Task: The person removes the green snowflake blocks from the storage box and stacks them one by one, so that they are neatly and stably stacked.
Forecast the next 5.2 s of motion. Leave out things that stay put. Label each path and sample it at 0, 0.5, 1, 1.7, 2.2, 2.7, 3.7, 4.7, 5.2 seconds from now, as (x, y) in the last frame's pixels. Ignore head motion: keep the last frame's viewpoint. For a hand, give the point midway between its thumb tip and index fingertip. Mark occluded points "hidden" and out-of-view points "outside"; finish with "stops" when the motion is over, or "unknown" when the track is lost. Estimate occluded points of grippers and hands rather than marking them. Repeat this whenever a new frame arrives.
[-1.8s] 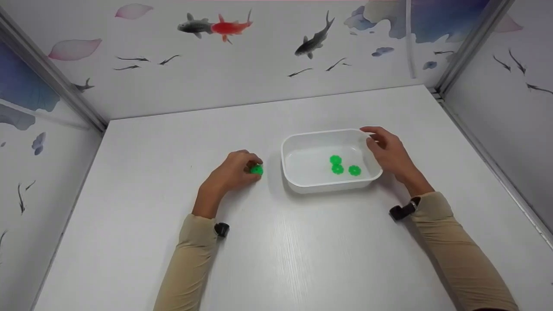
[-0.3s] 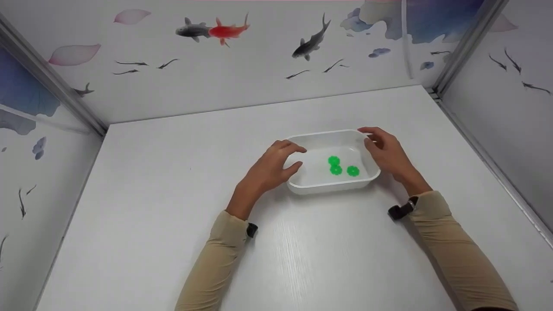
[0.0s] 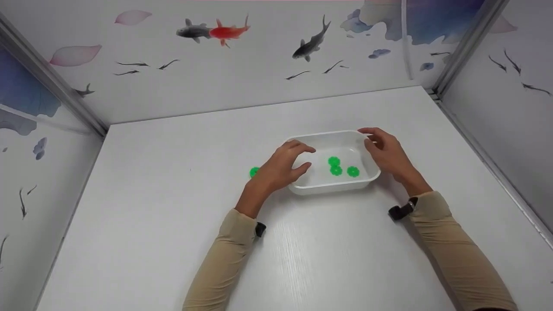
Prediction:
green snowflake block: (334, 162) (334, 162) (334, 162) (334, 162) (334, 162) (334, 164) (333, 164) (332, 155) (322, 158)
left hand: (316, 160) (328, 159) (333, 161) (336, 161) (338, 163) (339, 166) (339, 166) (338, 158) (327, 161)

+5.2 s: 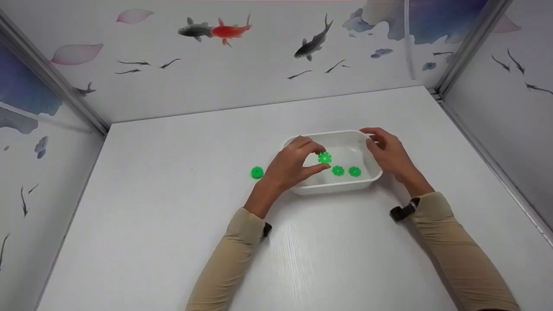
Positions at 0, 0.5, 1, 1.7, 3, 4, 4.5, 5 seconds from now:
green snowflake block: (324, 158) (307, 154) (289, 160) (272, 160) (257, 171) stops
left hand: (329, 161) (313, 158) (295, 162) (278, 161) (263, 173) stops

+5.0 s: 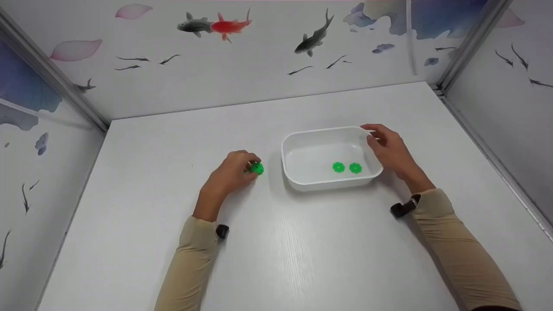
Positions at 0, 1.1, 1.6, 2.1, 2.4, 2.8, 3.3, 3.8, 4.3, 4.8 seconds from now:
left hand: (264, 170) (277, 149) (307, 152) (327, 157) (337, 159) (345, 159) (349, 163) (347, 166) (344, 169) (342, 170)

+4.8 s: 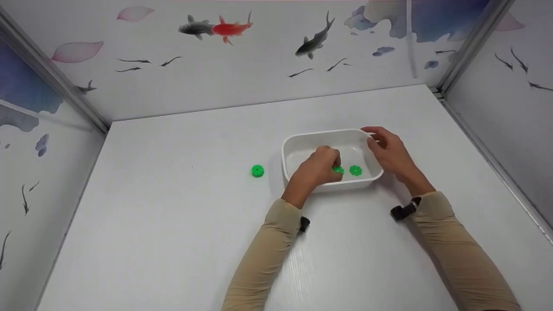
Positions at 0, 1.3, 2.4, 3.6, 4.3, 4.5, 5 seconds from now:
green snowflake block: (339, 170) (338, 170) (336, 165) (326, 162) (307, 161) (301, 161) (282, 158)
left hand: (342, 173) (342, 171) (340, 168) (334, 164) (313, 165) (307, 166) (288, 163)

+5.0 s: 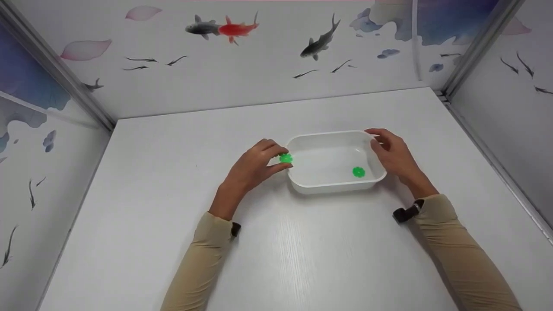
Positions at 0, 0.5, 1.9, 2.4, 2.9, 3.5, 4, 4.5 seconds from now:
green snowflake block: (286, 158) (267, 158) (260, 169) stops
left hand: (292, 163) (275, 162) (268, 171) (268, 165) (267, 162) (267, 156) (296, 151) (323, 157)

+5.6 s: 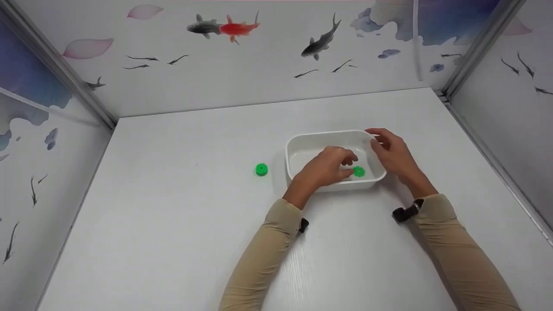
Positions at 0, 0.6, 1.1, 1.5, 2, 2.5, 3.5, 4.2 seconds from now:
green snowflake block: (359, 172) (359, 172) (359, 172) (358, 172) (358, 173) (356, 172) (354, 166) (329, 155)
left hand: (358, 167) (360, 170) (361, 172) (364, 172) (363, 173) (360, 173) (360, 169) (337, 158)

